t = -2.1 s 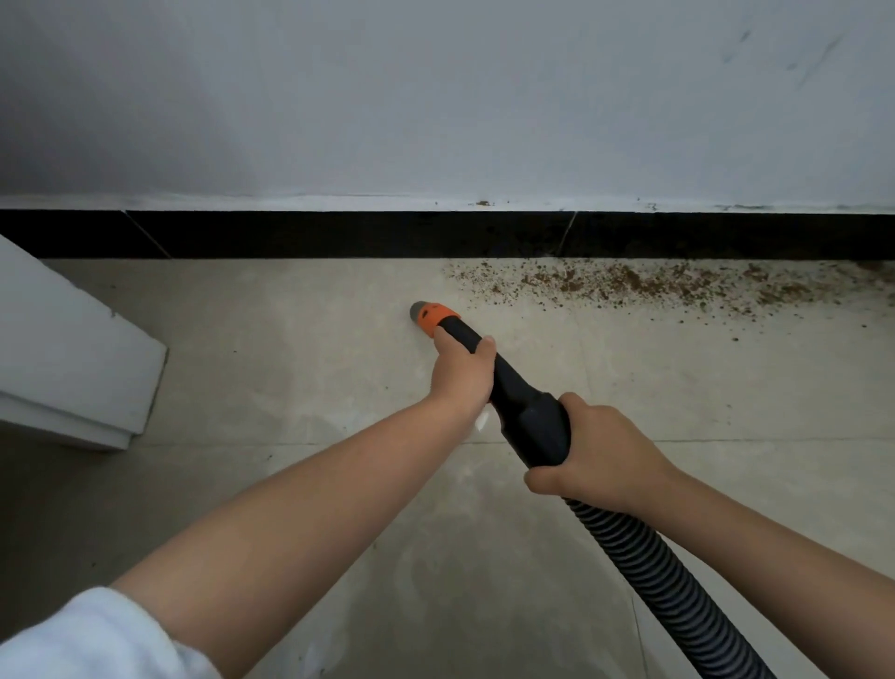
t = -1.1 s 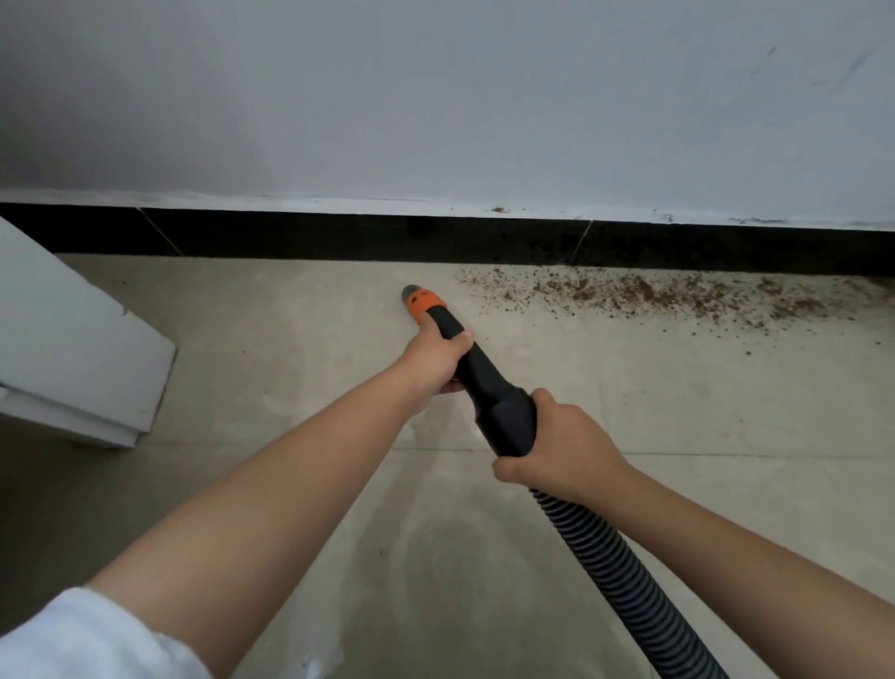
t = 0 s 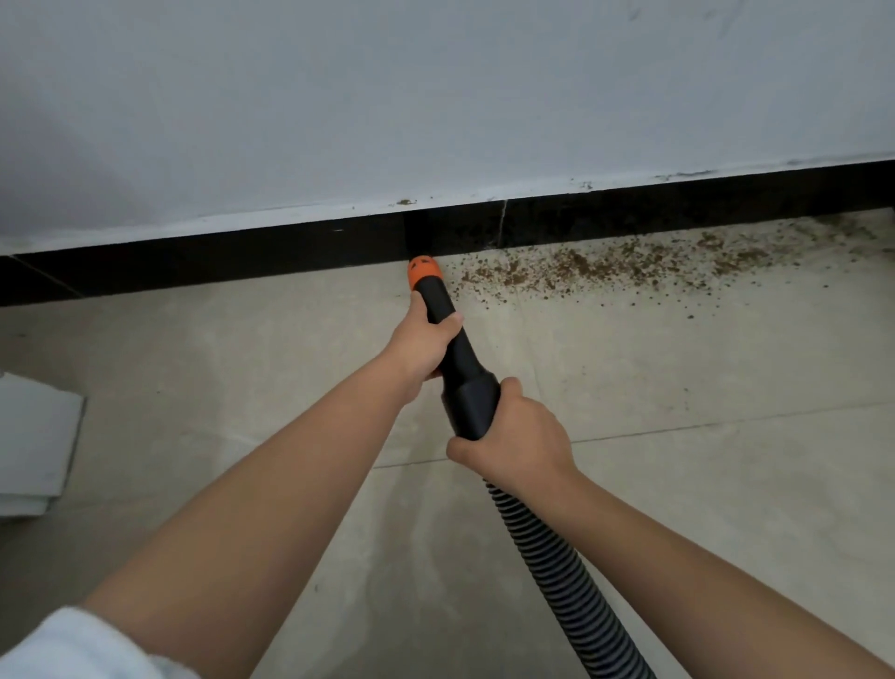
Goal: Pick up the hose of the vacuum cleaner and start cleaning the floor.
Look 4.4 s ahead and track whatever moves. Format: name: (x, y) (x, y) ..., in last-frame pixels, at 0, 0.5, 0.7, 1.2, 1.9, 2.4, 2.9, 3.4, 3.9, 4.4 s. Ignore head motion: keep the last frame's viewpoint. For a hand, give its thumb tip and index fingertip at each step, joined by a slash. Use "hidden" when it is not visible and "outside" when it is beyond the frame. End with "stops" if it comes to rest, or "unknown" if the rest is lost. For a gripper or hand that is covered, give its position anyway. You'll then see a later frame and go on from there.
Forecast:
black vacuum hose with orange nozzle: (473, 405) (535, 403) (554, 400) (593, 396) (539, 408) (479, 402) (462, 462) (474, 424) (540, 503) (478, 495)
left hand: (456, 314)/(421, 288) (522, 310)/(479, 282) (543, 304)/(501, 277) (590, 302)/(540, 273) (527, 315)/(477, 284) (461, 312)/(415, 284) (440, 364)/(401, 328) (456, 331)/(410, 301) (497, 388)/(442, 355) (426, 394)/(378, 374)
right hand: (448, 434)/(489, 400) (505, 428)/(549, 401) (524, 425)/(566, 399) (562, 418)/(603, 397) (511, 437)/(551, 406) (454, 439)/(494, 400) (433, 499)/(475, 456) (446, 462)/(486, 421) (510, 550)/(545, 493) (455, 546)/(484, 485)

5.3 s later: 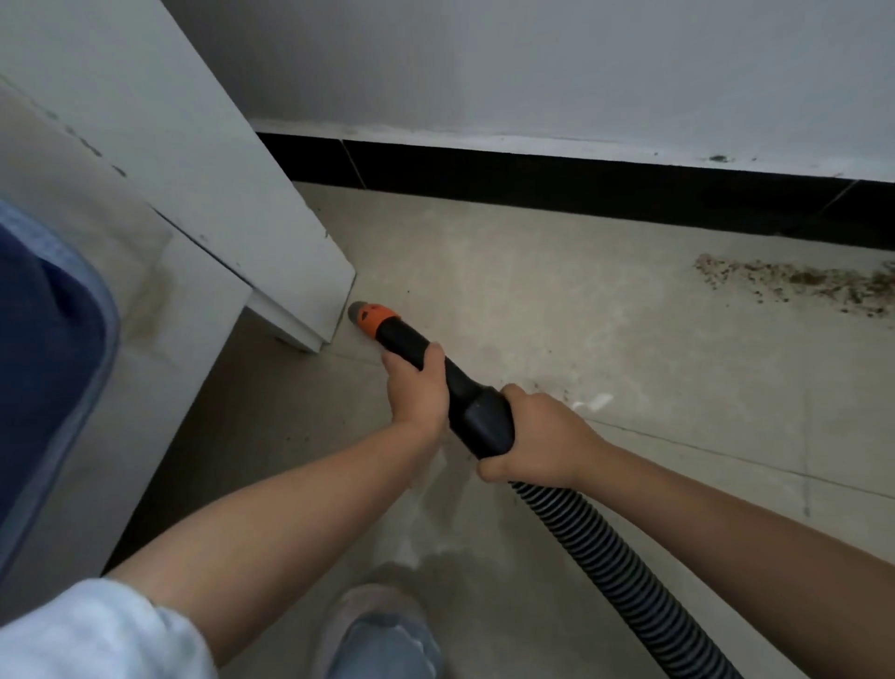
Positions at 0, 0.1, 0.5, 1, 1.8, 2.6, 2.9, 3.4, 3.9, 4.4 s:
black vacuum hose with orange nozzle: (484, 421) (495, 415) (598, 401) (805, 460) (851, 458) outside outside (743, 451) (813, 468) outside
left hand: (430, 341)/(403, 337) (449, 332)/(424, 325) (559, 306)/(535, 299) (798, 339)/(752, 327) (845, 339)/(798, 329) outside/(812, 322) (872, 346)/(803, 333) (663, 359)/(615, 355) (746, 352)/(668, 336) outside/(851, 358)
right hand: (470, 467)/(491, 415) (478, 458)/(502, 408) (572, 444)/(604, 398) (766, 489)/(828, 465) (830, 493)/outside (869, 504)/outside (875, 503)/outside (743, 502)/(749, 447) (796, 518)/(824, 465) (894, 552)/outside

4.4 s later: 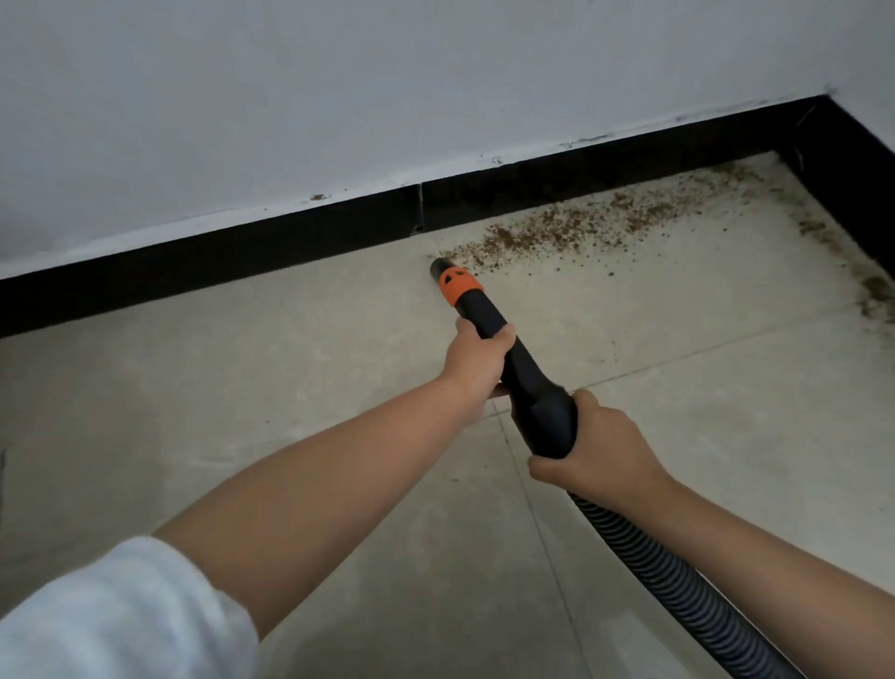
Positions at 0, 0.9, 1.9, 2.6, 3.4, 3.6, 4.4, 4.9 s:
black vacuum hose with orange nozzle: (545, 420) (563, 418) (567, 388) (593, 384) (562, 352) (556, 352) (677, 447) (630, 404)
left hand: (506, 328)/(476, 318) (524, 324)/(494, 310) (535, 301)/(518, 299) (565, 294)/(541, 289) (542, 271)/(521, 269) (541, 269)/(518, 266) (645, 342)/(591, 312) (605, 310)/(559, 284)
right hand: (527, 458)/(555, 419) (542, 453)/(570, 408) (547, 419)/(577, 380) (570, 412)/(602, 379) (544, 379)/(580, 347) (539, 379)/(574, 348) (649, 477)/(682, 438) (611, 432)/(644, 399)

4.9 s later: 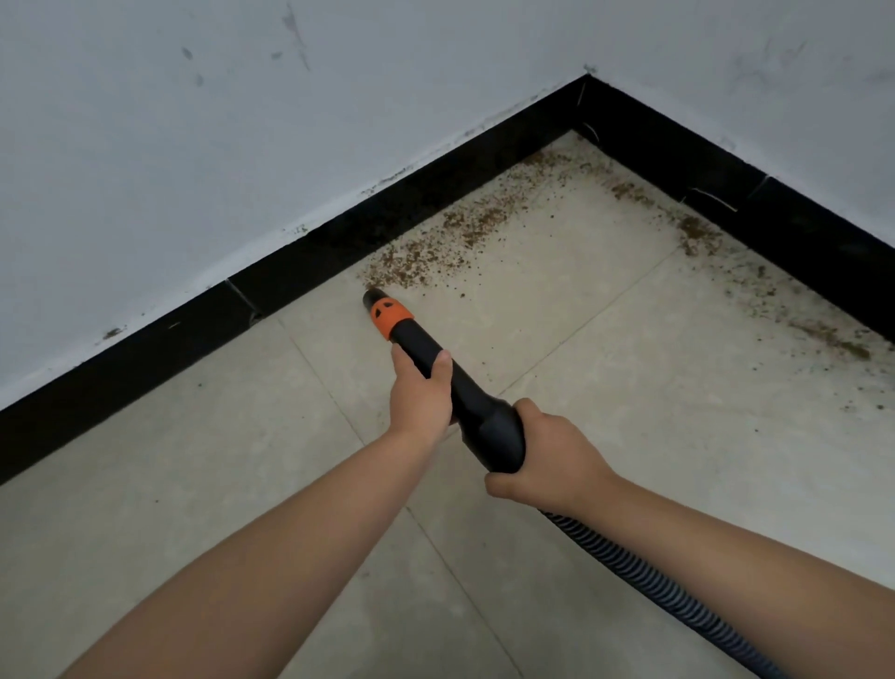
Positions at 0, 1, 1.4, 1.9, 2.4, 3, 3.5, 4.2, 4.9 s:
black vacuum hose with orange nozzle: (495, 435) (489, 444) (344, 495) (411, 460) (515, 436) (474, 394) (463, 374) (533, 395) (488, 365)
left hand: (443, 349)/(397, 333) (420, 369)/(373, 359) (262, 433)/(220, 428) (346, 376)/(306, 363) (460, 347)/(414, 331) (412, 312)/(367, 304) (409, 296)/(375, 284) (476, 306)/(432, 295) (432, 282)/(391, 271)
right hand: (482, 474)/(504, 426) (484, 490)/(493, 434) (338, 547)/(349, 483) (397, 507)/(417, 450) (499, 480)/(521, 427) (469, 437)/(484, 384) (464, 418)/(480, 365) (529, 439)/(548, 387) (481, 405)/(498, 356)

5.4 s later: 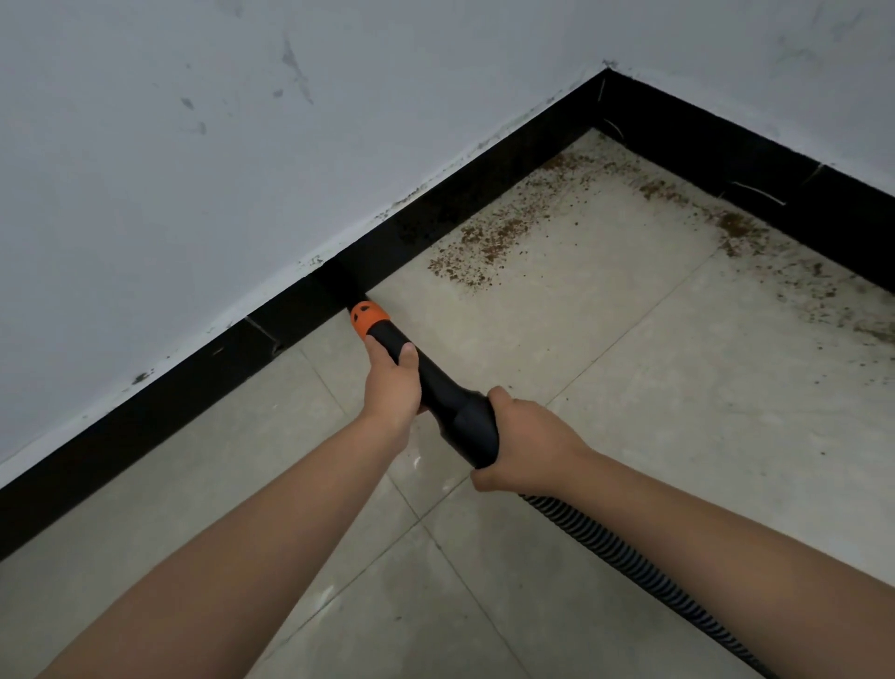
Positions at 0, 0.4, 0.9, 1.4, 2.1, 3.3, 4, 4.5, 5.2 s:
black vacuum hose with orange nozzle: (471, 427) (548, 401) (655, 405) (576, 384) (624, 365) (644, 358) (488, 405) (570, 391) (579, 419)
left hand: (404, 344)/(365, 331) (488, 304)/(446, 292) (576, 307)/(519, 297) (517, 299)/(464, 286) (566, 278)/(510, 263) (590, 272)/(531, 250) (418, 333)/(368, 323) (494, 314)/(435, 307) (479, 362)/(414, 372)
right hand: (469, 475)/(483, 419) (536, 446)/(555, 392) (638, 453)/(654, 393) (574, 427)/(587, 375) (622, 407)/(636, 356) (632, 400)/(647, 349) (492, 451)/(496, 393) (566, 441)/(570, 382) (595, 472)/(575, 412)

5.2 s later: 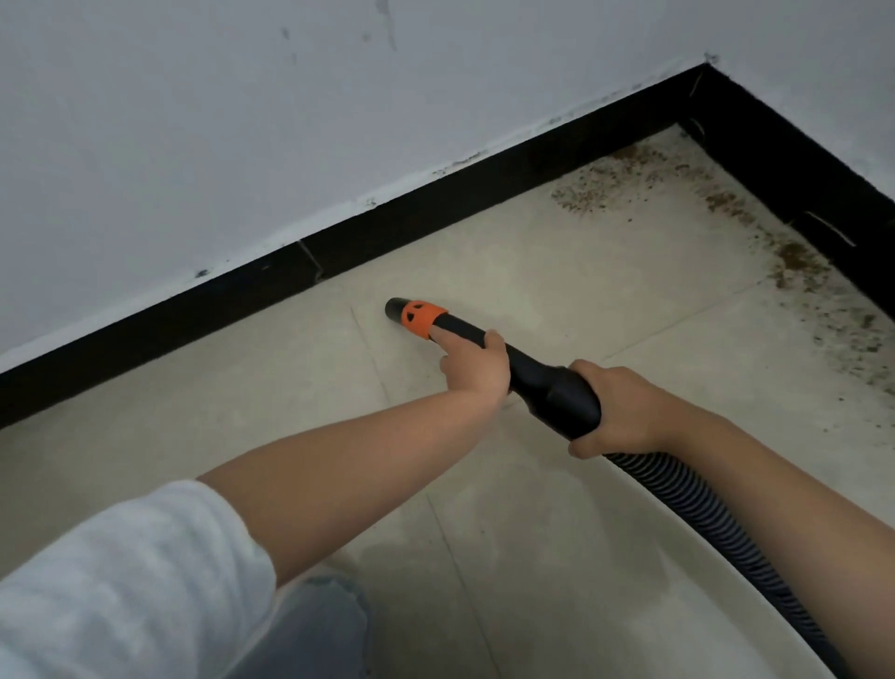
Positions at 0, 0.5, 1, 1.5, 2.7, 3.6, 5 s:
black vacuum hose with orange nozzle: (565, 402) (409, 407) (400, 403) (376, 416) (642, 323) (643, 310) (709, 375)
left hand: (487, 331)/(428, 327) (329, 357)/(282, 360) (320, 366)/(273, 385) (293, 373)/(248, 386) (616, 229)/(570, 215) (623, 225)/(575, 207) (700, 271)/(650, 244)
right hand: (565, 450)/(562, 394) (412, 453)/(409, 398) (409, 449)/(397, 401) (381, 463)/(375, 410) (618, 354)/(649, 318) (624, 340)/(656, 304) (681, 401)/(724, 368)

